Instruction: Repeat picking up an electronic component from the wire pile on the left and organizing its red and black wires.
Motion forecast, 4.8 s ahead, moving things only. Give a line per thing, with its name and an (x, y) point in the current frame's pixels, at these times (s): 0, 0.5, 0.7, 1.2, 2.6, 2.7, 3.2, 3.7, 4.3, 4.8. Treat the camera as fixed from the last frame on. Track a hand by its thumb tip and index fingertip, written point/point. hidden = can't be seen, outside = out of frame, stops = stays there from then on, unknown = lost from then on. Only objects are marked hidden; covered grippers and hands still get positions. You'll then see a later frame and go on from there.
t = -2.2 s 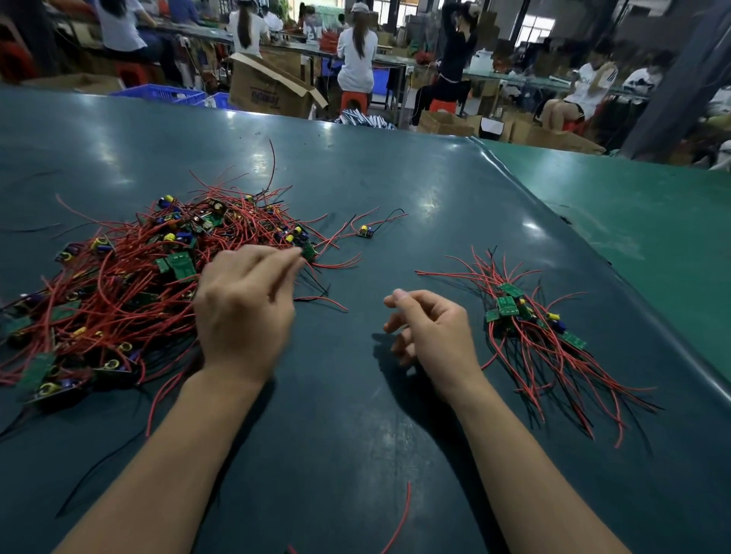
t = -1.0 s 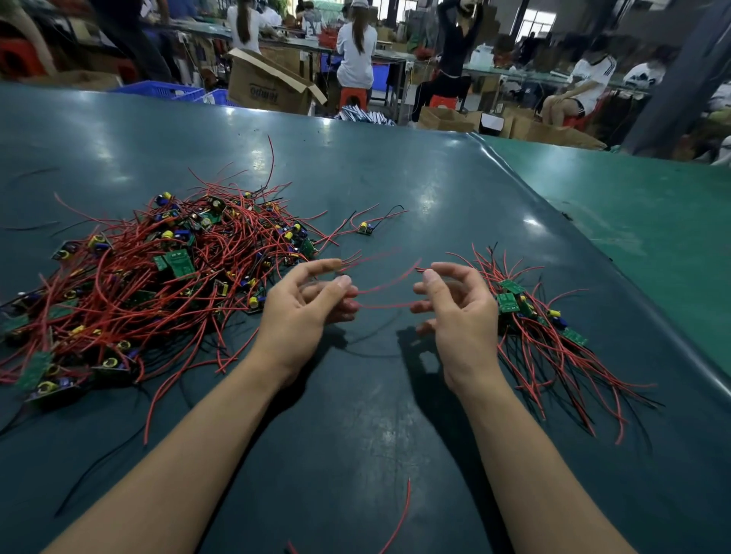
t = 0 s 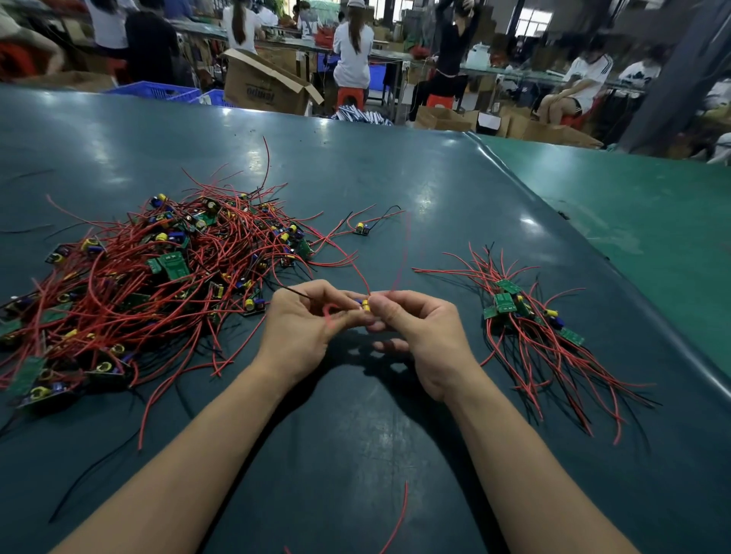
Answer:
small green circuit board with red and black wires: (364, 304) (362, 291) (374, 305) (376, 298) (359, 289) (354, 283) (375, 308) (359, 285) (334, 293) (366, 335)
left hand: (372, 321)/(353, 316) (366, 309)/(356, 300) (373, 322)/(368, 319) (378, 316)/(369, 309) (349, 292)/(335, 300) (351, 296)/(341, 295) (373, 325)/(364, 319) (357, 298)/(345, 284) (340, 274)/(354, 274) (384, 312)/(380, 324)
right hand: (366, 304)/(366, 303) (387, 285)/(379, 294) (380, 295)/(375, 303) (417, 285)/(410, 285) (450, 262)/(463, 262) (430, 267)/(437, 268) (434, 273)/(420, 284) (437, 279)/(436, 298) (399, 275)/(376, 290) (381, 293)/(371, 304)

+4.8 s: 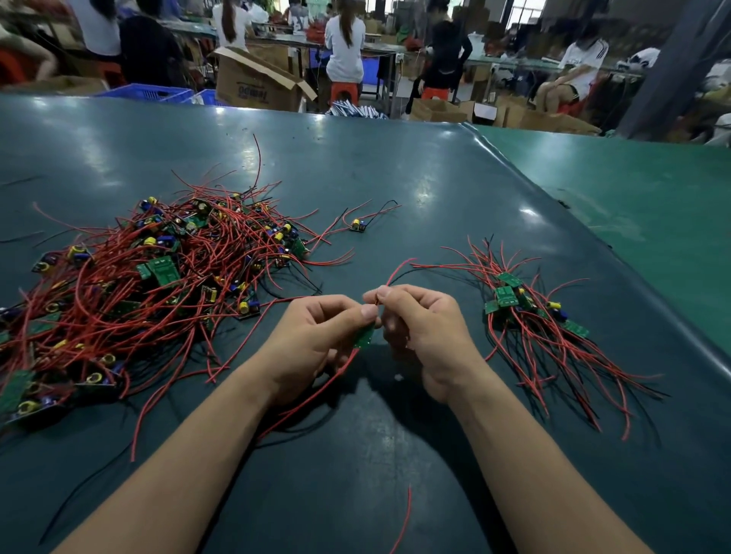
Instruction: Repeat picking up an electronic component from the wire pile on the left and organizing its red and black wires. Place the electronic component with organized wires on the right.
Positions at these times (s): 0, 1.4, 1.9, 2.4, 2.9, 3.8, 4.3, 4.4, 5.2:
small green circuit board with red and black wires: (364, 335) (359, 359) (359, 363) (361, 367) (366, 317) (616, 363) stops
left hand: (381, 311)/(378, 324) (378, 338)/(370, 354) (379, 342)/(375, 360) (380, 346)/(378, 364) (363, 293)/(375, 300) (316, 272)/(323, 279) (252, 273)/(243, 252) (223, 289)/(207, 268) (229, 277)/(225, 268)
right hand: (379, 291)/(368, 303) (407, 272)/(418, 304) (415, 269)/(417, 298) (429, 264)/(425, 290) (355, 319)/(369, 346) (451, 267)/(437, 274) (410, 283)/(401, 296) (410, 283)/(401, 297) (393, 296)/(386, 313)

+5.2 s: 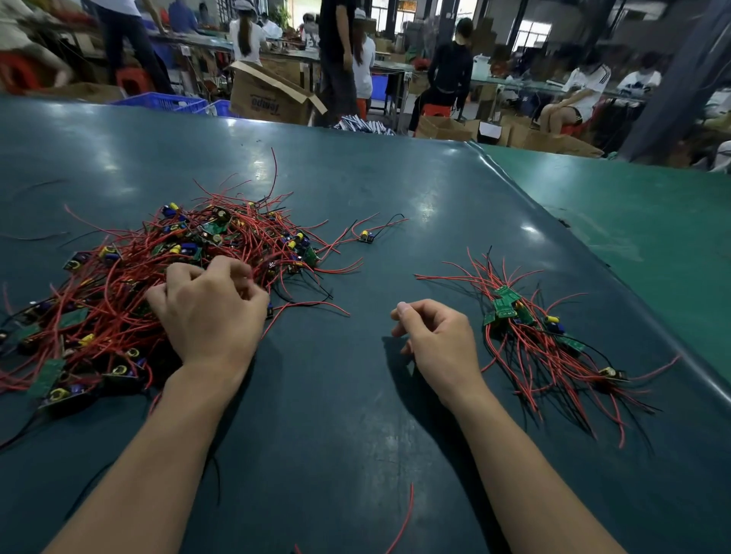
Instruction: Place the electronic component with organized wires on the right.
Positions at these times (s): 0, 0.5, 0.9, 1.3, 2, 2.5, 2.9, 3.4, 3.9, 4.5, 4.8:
small green circuit board with red and black wires: hidden (266, 257) (318, 303) (365, 277) (384, 309) (376, 306) (377, 314) (382, 321) (383, 326) (388, 333) (393, 339)
left hand: (247, 281)/(243, 272) (336, 286)/(310, 286) (400, 330)/(378, 330) (394, 320)/(379, 345) (354, 305)/(365, 298) (367, 307)/(364, 299) (384, 327)/(377, 310) (391, 332)/(386, 316) (392, 338)/(388, 325) (392, 347)/(389, 331) (395, 352)/(392, 336)
right hand: (401, 304)/(393, 320) (385, 313)/(383, 303) (368, 338)/(354, 332) (469, 266)/(435, 290) (397, 296)/(395, 299) (389, 304)/(384, 291) (388, 296)/(387, 301) (413, 286)/(414, 277) (422, 289)/(426, 275) (452, 280)/(449, 273) (465, 279)/(450, 289)

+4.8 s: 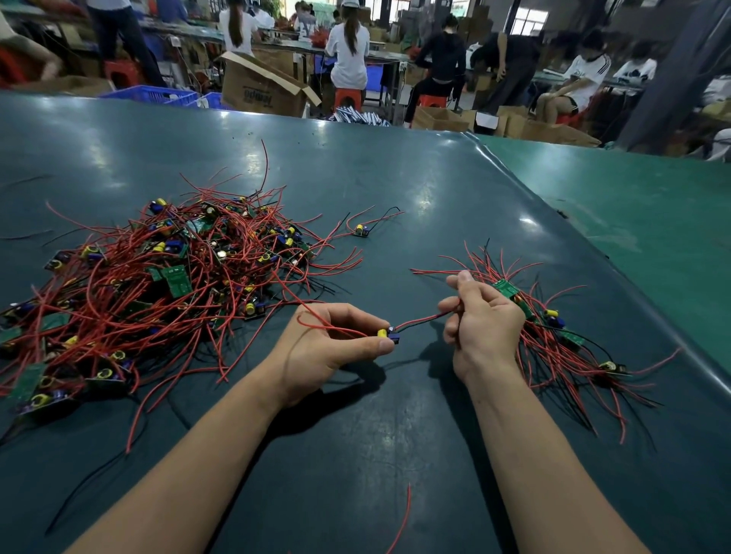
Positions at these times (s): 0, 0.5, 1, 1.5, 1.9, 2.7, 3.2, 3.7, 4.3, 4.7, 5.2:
small green circuit board with red and black wires: (388, 336) (365, 305) (373, 312) (383, 321) (374, 311) (376, 316) (337, 270) (364, 339) (360, 351) (351, 356) (355, 360)
left hand: (390, 350)/(388, 334) (369, 317)/(362, 300) (378, 326)/(373, 309) (386, 334)/(381, 317) (378, 324)/(373, 308) (379, 330)/(375, 312) (332, 275)/(339, 269) (381, 321)/(375, 331) (387, 327)/(379, 345) (386, 337)/(368, 354) (389, 338)/(373, 358)
right hand: (462, 274)/(446, 284) (384, 292)/(375, 306) (414, 276)/(420, 286) (450, 265)/(457, 293) (395, 295)/(384, 296) (433, 272)/(425, 282) (424, 282)/(416, 303) (372, 301)/(359, 311) (417, 274)/(408, 286) (410, 281)/(393, 285) (423, 273)/(411, 281)

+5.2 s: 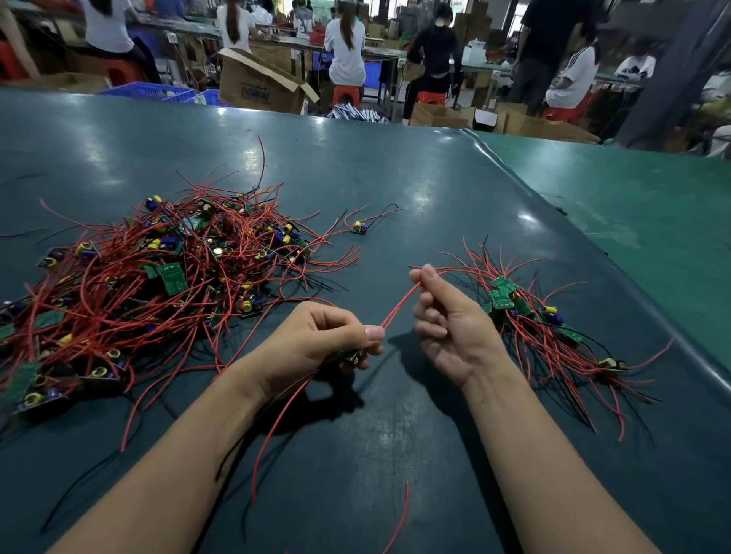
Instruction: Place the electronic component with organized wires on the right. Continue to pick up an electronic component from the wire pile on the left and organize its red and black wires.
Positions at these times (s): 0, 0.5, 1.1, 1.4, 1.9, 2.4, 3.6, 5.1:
small green circuit board with red and black wires: (353, 358) (353, 363) (356, 353) (363, 341) (363, 354) (385, 305) (478, 309) (478, 309)
left hand: (387, 335)/(371, 355) (392, 339)/(380, 359) (387, 330)/(377, 349) (378, 308)/(380, 328) (379, 327)/(384, 347) (320, 264)/(335, 275) (347, 302)/(333, 322) (257, 221)/(270, 217)
right hand: (421, 269)/(409, 277) (404, 293)/(401, 284) (415, 277)/(413, 310) (380, 296)/(364, 312) (449, 267)/(434, 280) (376, 313)/(376, 334) (422, 297)/(414, 295) (410, 308)/(405, 315)

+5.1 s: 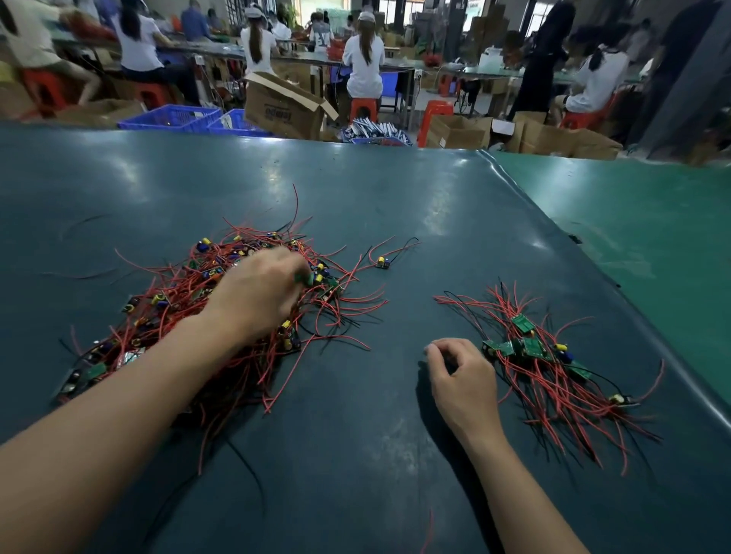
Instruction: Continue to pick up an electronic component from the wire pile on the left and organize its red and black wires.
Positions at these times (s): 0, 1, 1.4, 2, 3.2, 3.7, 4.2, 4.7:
small green circuit board with red and black wires: (303, 275) (387, 354) (379, 352) (386, 360) (379, 354) (379, 357) (381, 361) (361, 335)
left hand: (299, 276)/(309, 271) (380, 346)/(369, 352) (384, 362)/(382, 351) (391, 374)/(388, 351) (384, 366)/(382, 351) (383, 370)/(383, 354) (386, 374)/(384, 356) (366, 343)/(364, 333)
right hand: (431, 347)/(427, 353) (396, 347)/(393, 346) (405, 342)/(394, 345) (404, 342)/(395, 363) (434, 333)/(421, 338) (446, 333)/(437, 346) (457, 333)/(454, 352) (468, 330)/(449, 330)

